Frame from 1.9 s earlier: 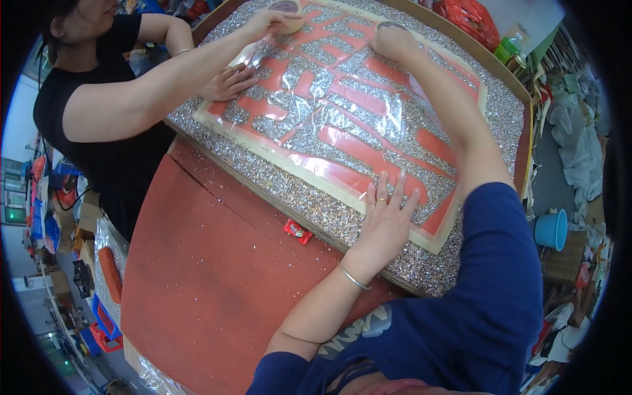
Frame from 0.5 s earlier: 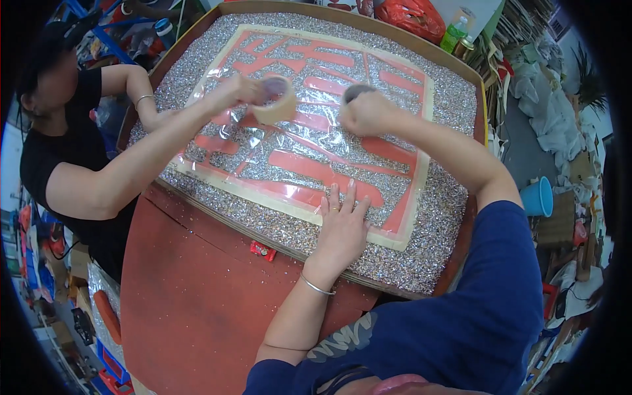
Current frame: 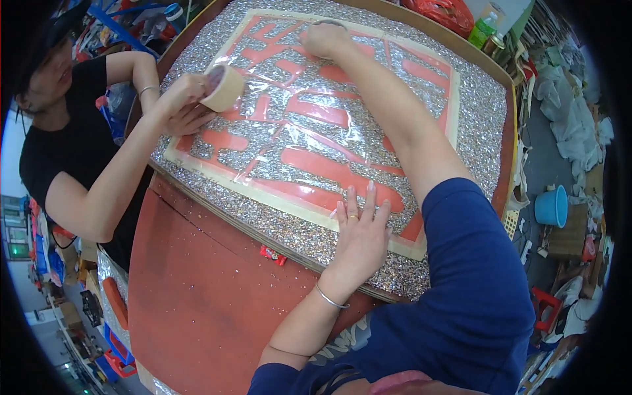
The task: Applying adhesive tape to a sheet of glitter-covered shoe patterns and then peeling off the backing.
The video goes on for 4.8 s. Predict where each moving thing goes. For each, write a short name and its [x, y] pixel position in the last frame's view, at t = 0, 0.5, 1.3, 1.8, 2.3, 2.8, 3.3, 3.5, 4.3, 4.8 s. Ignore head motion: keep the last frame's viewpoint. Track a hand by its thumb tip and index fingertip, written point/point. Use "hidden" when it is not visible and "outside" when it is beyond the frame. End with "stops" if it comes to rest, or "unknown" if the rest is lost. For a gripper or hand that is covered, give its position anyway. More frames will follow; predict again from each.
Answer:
roll of beige masking tape: [330, 28] [447, 68] [494, 117] stops
pink cut-out stencil with taped border: [314, 123] [314, 123] [314, 123] [314, 123] [314, 123] [314, 123] [321, 111] [322, 107] [335, 105] [337, 105]
clear adhesive film with glitter shoe patterns: [314, 123] [314, 123] [314, 123] [314, 123] [314, 123] [314, 123] [321, 111] [322, 107] [335, 105] [337, 105]
left hand: [387, 230]/[387, 204] [390, 226]/[383, 206] [372, 199]/[361, 186] [371, 207]/[365, 198] [364, 200]/[357, 190] [366, 194]/[352, 181] [378, 194]/[344, 173] [408, 195]/[369, 168] [466, 208]/[449, 174] [390, 209]/[333, 194]
right hand: [304, 42]/[317, 39] [421, 70]/[429, 77] [455, 80]/[460, 71] [342, 56]/[354, 39] [413, 62]/[434, 52] [435, 83]/[448, 72] [441, 66]/[450, 58] [436, 64]/[434, 61] [433, 51]/[428, 52] [441, 41]/[438, 36]

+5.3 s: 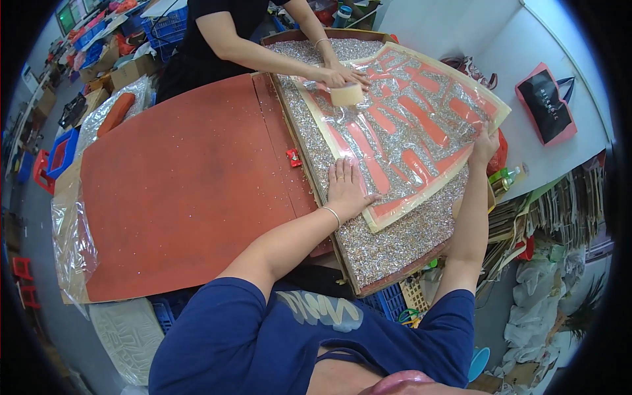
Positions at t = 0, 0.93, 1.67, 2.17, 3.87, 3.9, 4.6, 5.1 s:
pink cut-out stencil with taped border: [400, 128] [423, 106] [463, 57] [218, 131] [209, 181] [209, 181] [207, 171] [204, 182]
clear adhesive film with glitter shoe patterns: [400, 128] [428, 106] [464, 58] [185, 149] [178, 188] stops
left hand: [378, 195]/[353, 162] [376, 185]/[363, 164] [401, 199]/[402, 171] [264, 112]/[293, 116] [138, 257]/[153, 264] [137, 258]/[152, 263] [136, 266]/[138, 269] [130, 228]/[130, 219]
right hand: [486, 123]/[488, 116] [531, 110]/[529, 104] [561, 129]/[558, 125] [309, 204]/[306, 182] [143, 264]/[153, 262] [144, 262]/[154, 261] [225, 119]/[226, 124] [138, 164]/[145, 167]

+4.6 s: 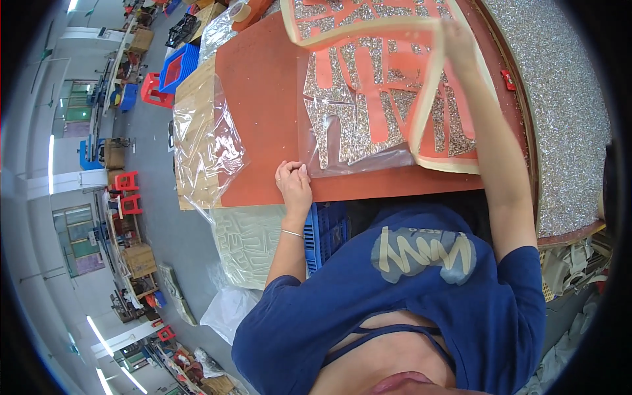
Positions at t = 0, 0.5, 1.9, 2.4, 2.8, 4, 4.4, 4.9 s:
pink cut-out stencil with taped border: [400, 69] [409, 81] [395, 81] [392, 77] [401, 74] [396, 71] [389, 76] [407, 44]
long pink backing strip: [373, 99] [373, 99] outside [507, 57] stops
long pink backing strip: [463, 85] [463, 85] [463, 85] [463, 85] [463, 85] [509, 47] [496, 66] [496, 66]
left hand: [302, 168]/[301, 171] [308, 122]/[307, 112] [369, 107]/[361, 103] [384, 122]/[365, 99] [362, 126]/[386, 157] [350, 135]/[375, 144] [384, 155]/[391, 148] [409, 180]/[404, 162]
right hand: [444, 17]/[437, 23] [370, 38]/[371, 45] [503, 5]/outside [475, 139]/[470, 125] [471, 141]/[467, 125] [513, 95]/[514, 90] [407, 178]/[410, 144] [451, 68]/[447, 53]

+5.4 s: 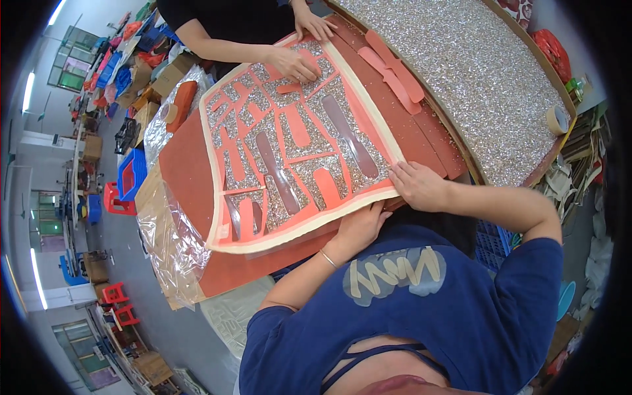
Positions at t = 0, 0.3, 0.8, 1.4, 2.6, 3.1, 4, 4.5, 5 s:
pink cut-out stencil with taped border: [291, 138] [280, 81] [290, 138] [290, 144] [291, 140] [284, 140] [286, 141] [283, 142] [274, 138]
left hand: [389, 215]/[384, 194] [388, 205]/[385, 189] [323, 173]/[325, 172] [311, 171]/[302, 155] [308, 203]/[279, 184] [316, 201]/[283, 183] [319, 199]/[291, 181] [306, 202]/[284, 184] [272, 193]/[249, 181]
right hand: [404, 189]/[397, 174] [362, 12]/[358, 1] [369, 152]/[373, 153] [311, 149]/[313, 146] [258, 167]/[258, 165] [250, 180]/[251, 177] [250, 183]/[253, 181] [221, 121]/[224, 117] [276, 259]/[260, 227]

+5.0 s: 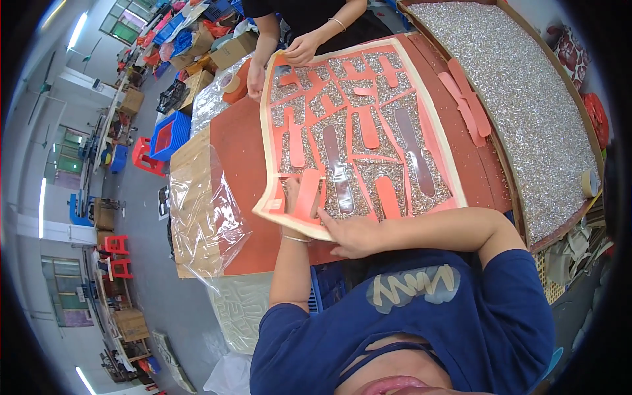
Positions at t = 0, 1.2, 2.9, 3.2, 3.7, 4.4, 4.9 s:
pink cut-out stencil with taped border: [348, 133] [443, 73] [332, 131] [341, 121] [337, 75] [362, 54] [406, 4]
left hand: [327, 188]/[307, 169] [348, 167]/[332, 153] [417, 128]/[418, 113] [432, 128]/[421, 117] [421, 130]/[411, 112] [423, 129]/[410, 108] [420, 128]/[407, 107]
right hand: [324, 252]/[314, 217] [517, 10]/outside [412, 95]/[403, 114] [387, 53]/[382, 62] outside outside unknown

